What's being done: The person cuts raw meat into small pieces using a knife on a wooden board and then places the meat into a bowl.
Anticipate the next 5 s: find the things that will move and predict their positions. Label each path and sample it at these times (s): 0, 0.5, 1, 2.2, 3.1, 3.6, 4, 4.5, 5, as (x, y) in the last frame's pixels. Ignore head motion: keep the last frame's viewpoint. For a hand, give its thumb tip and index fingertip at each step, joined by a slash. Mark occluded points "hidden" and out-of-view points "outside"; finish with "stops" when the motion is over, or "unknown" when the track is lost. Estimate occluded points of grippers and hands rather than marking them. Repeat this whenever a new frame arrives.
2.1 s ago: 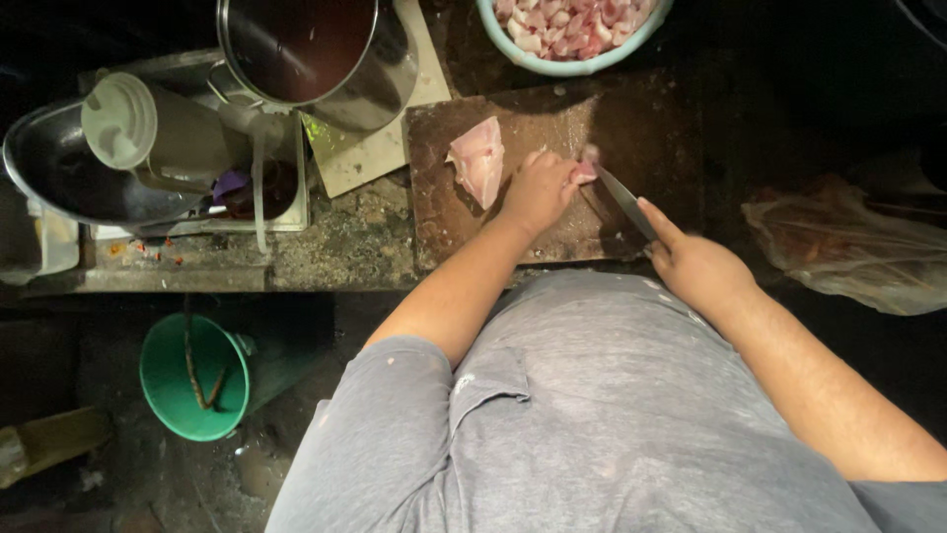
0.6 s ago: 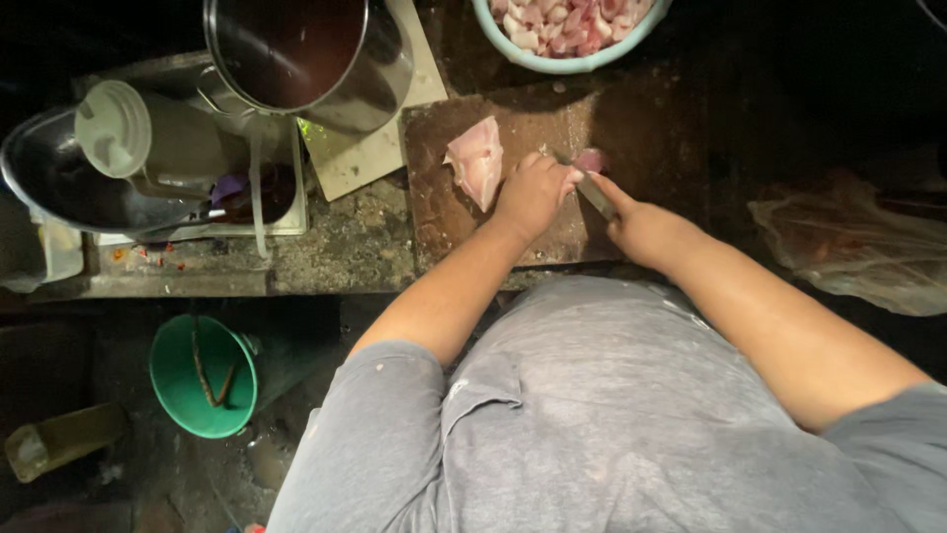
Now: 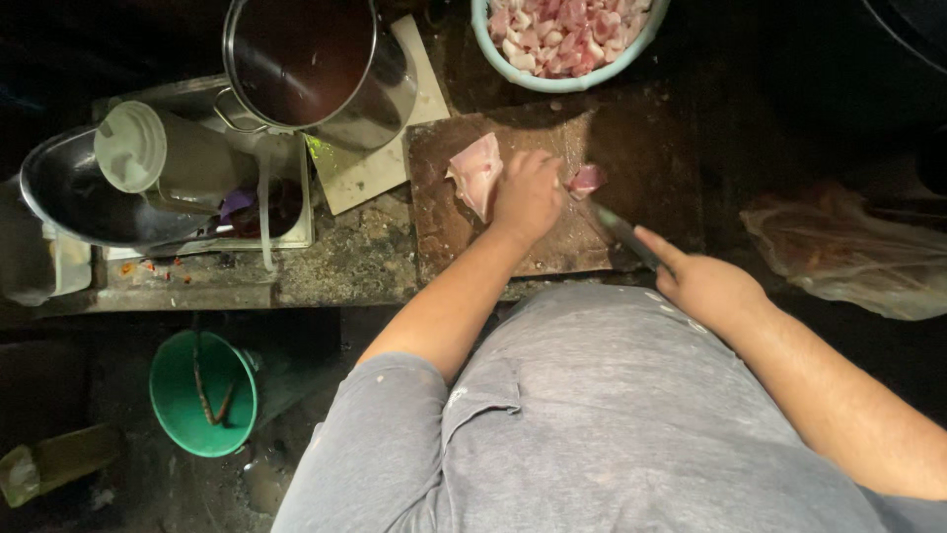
kitchen knife with blue handle: (627, 237) (636, 210) (602, 213) (609, 235) (635, 209) (607, 207) (605, 213) (594, 203) (620, 235)
left hand: (556, 191)/(559, 167) (583, 188)/(578, 179) (562, 194)/(557, 188) (550, 185)/(543, 182) (565, 182)/(567, 168) (571, 190)/(565, 182) (569, 193)/(567, 186) (561, 181)/(554, 176) (549, 187)/(549, 164)
right hand: (661, 278)/(641, 226) (657, 253)/(647, 200) (632, 252)/(614, 202) (649, 273)/(622, 222) (661, 257)/(651, 202) (639, 253)/(624, 202) (631, 254)/(615, 201) (635, 245)/(604, 189) (660, 277)/(634, 226)

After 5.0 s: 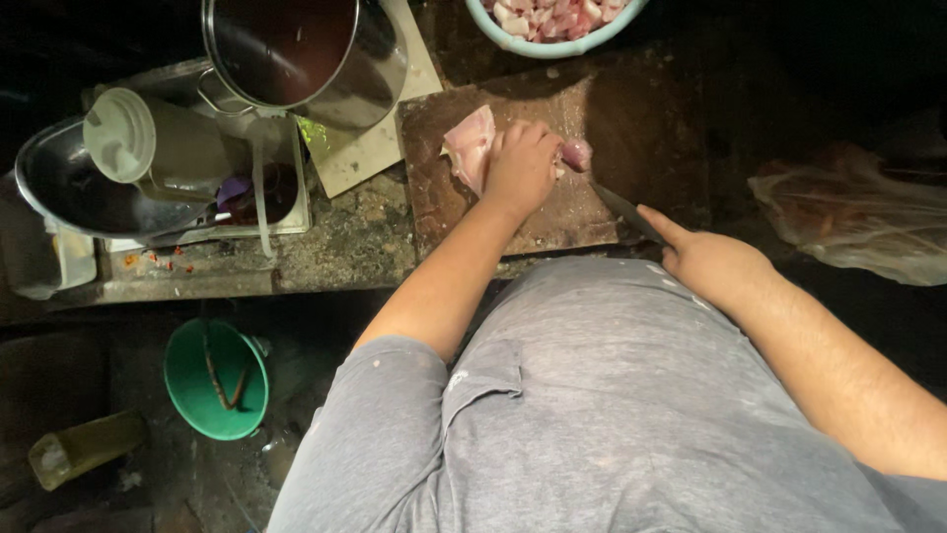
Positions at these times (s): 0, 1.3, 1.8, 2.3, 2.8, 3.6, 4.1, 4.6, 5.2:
kitchen knife with blue handle: (629, 213) (606, 199) (610, 203) (605, 201) (617, 206) (647, 203) (627, 192) (606, 194) (603, 198)
small pink bit of raw meat: hidden (542, 182) (550, 177) (524, 107) hidden hidden hidden hidden hidden
left hand: (554, 164)/(554, 140) (533, 186)/(548, 168) (558, 186)/(548, 158) (537, 106)/(534, 104) (564, 122)/(568, 96) (578, 155)/(572, 142) (562, 172)/(555, 162) (564, 174)/(562, 172) (566, 174)/(562, 171)
right hand: (671, 256)/(644, 203) (654, 243)/(626, 192) (650, 245)/(625, 193) (651, 247)/(624, 192) (659, 246)/(630, 197) (673, 243)/(668, 191) (655, 238)/(646, 192) (639, 236)/(625, 192) (636, 235)/(618, 192)

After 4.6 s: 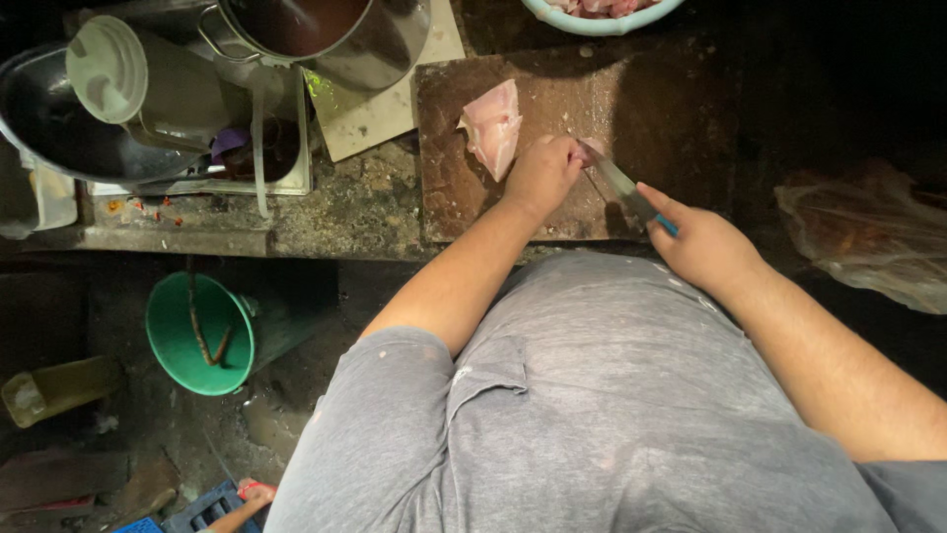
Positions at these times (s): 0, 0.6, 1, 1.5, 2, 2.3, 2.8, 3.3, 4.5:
kitchen knife with blue handle: (621, 184) (616, 187) (620, 191) (640, 219) (629, 187) (625, 183) (605, 169) (637, 208) (658, 203)
left hand: (578, 159)/(575, 157) (579, 159)/(575, 156) (570, 149)/(562, 139) (562, 165)/(562, 160) (583, 157)/(579, 150) (582, 158)/(578, 154) (582, 158)/(575, 154) (579, 162)/(588, 146) (496, 82)/(458, 35)
right hand: (651, 230)/(641, 183) (648, 228)/(633, 182) (658, 228)/(638, 190) (678, 257)/(661, 213) (661, 234)/(651, 189) (654, 231)/(646, 188) (626, 205)/(618, 165) (681, 252)/(664, 212) (683, 243)/(683, 197)

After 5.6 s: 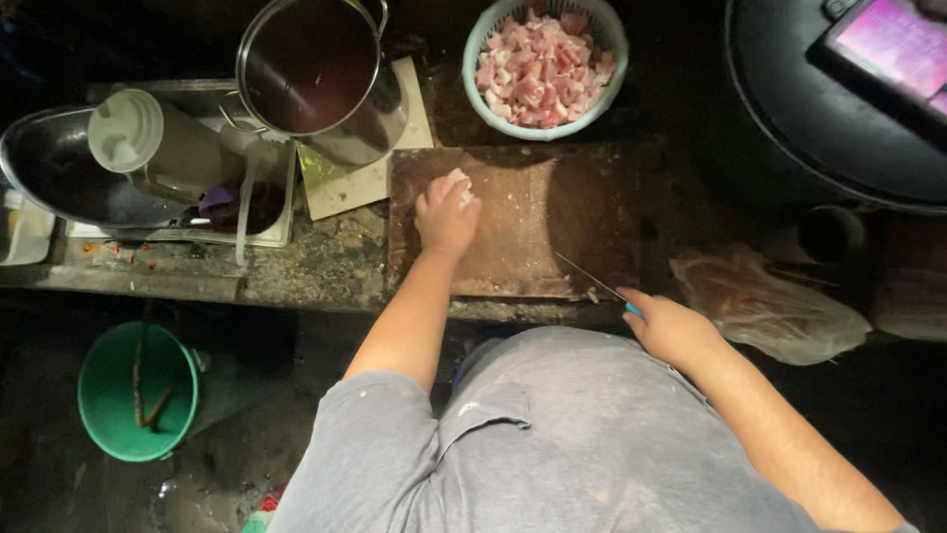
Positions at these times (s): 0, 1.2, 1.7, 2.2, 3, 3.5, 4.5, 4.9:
kitchen knife with blue handle: (599, 283) (591, 270) (564, 251) (530, 224) (576, 268) (594, 278) (601, 288) (561, 266)
large pale pink slab of raw meat: (457, 190) (532, 237) (527, 231) (517, 233) (516, 228) (460, 198) stops
thin pale strip of raw meat: hidden hidden hidden hidden (563, 248) (563, 248) (530, 226) (527, 227)
left hand: (477, 208)/(464, 179) (528, 245)/(518, 221) (524, 242)/(511, 217) (522, 243)/(519, 224) (511, 232)/(505, 218) (553, 251)/(566, 223) (516, 244)/(518, 238) (508, 252)/(507, 246)
right hand: (627, 315)/(622, 285) (618, 296)/(621, 286) (587, 278)/(596, 288) (553, 249)/(568, 258) (594, 285)/(609, 298) (606, 297)/(623, 303) (618, 310)/(631, 301) (594, 303)/(585, 275)

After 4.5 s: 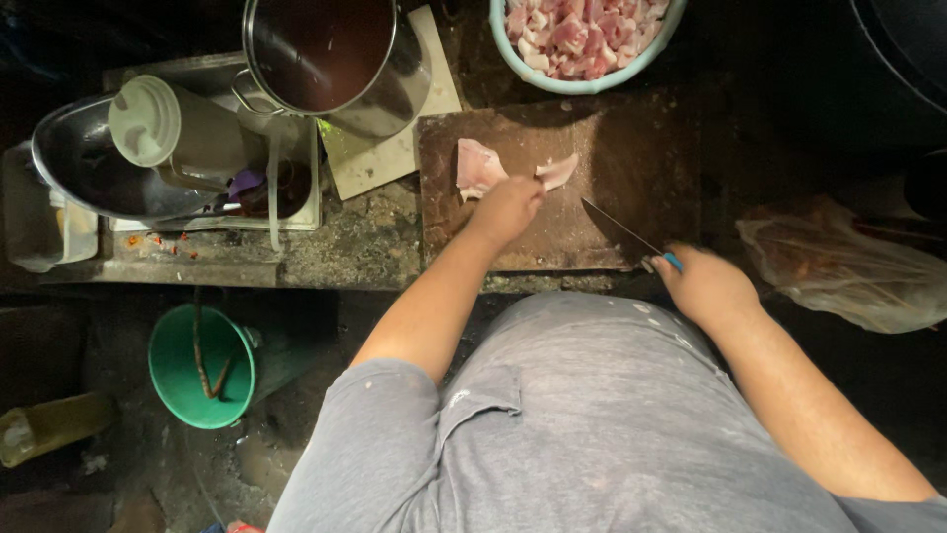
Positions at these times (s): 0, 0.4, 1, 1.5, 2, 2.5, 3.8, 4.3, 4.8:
kitchen knife with blue handle: (636, 237) (592, 216) (569, 214) (591, 227) (624, 216) (636, 204) (576, 185) (585, 201) (609, 242)
thin pale strip of raw meat: (556, 173) (554, 173) (549, 170) (549, 170) (566, 179) (572, 151) (560, 159) (560, 162) (558, 171)
left hand: (541, 193)/(544, 187) (533, 203)/(532, 196) (534, 206)/(531, 205) (545, 34)/outside (548, 176)/(557, 170) (570, 154)/(564, 147) (552, 184)/(547, 182) (552, 180)/(546, 183) (536, 180)/(542, 174)
right hand: (655, 260)/(670, 250) (629, 255)/(618, 225) (605, 240)/(589, 212) (630, 257)/(613, 227) (661, 254)/(650, 222) (660, 244)/(653, 209) (596, 218)/(591, 183) (604, 228)/(594, 192) (641, 273)/(624, 235)

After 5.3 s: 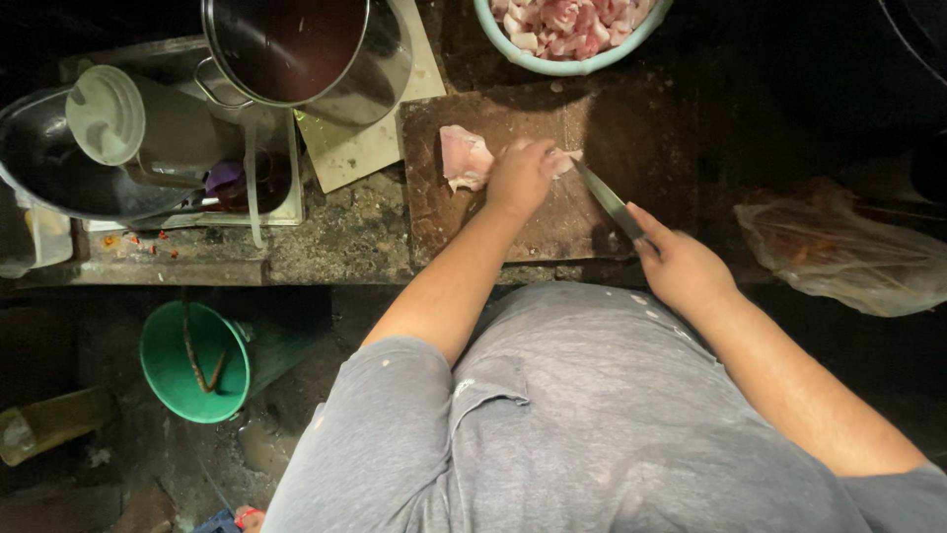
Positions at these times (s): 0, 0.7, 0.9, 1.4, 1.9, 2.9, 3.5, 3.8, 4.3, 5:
kitchen knife with blue handle: (610, 201) (571, 161) (589, 187) (621, 213) (606, 201) (625, 233) (636, 231) (630, 229) (627, 221) (624, 215)
large pale pink slab of raw meat: (465, 157) (465, 157) (465, 157) (465, 157) (465, 157) (465, 157) (465, 157) (465, 157) (465, 157) (474, 140)
left hand: (548, 161)/(553, 150) (551, 162)/(547, 162) (545, 159)/(540, 154) (577, 168)/(571, 165) (567, 174)/(562, 172) (503, 151)/(511, 135) (585, 165)/(584, 155) (575, 174)/(581, 171) outside (487, 140)/(464, 103)
right hand: (638, 248)/(630, 205) (597, 193)/(582, 158) (622, 225)/(605, 187) (645, 257)/(639, 214) (632, 242)/(624, 199) (657, 268)/(642, 229) (664, 267)/(651, 228) (664, 263)/(651, 225) (659, 258)/(646, 219) (655, 249)/(652, 215)

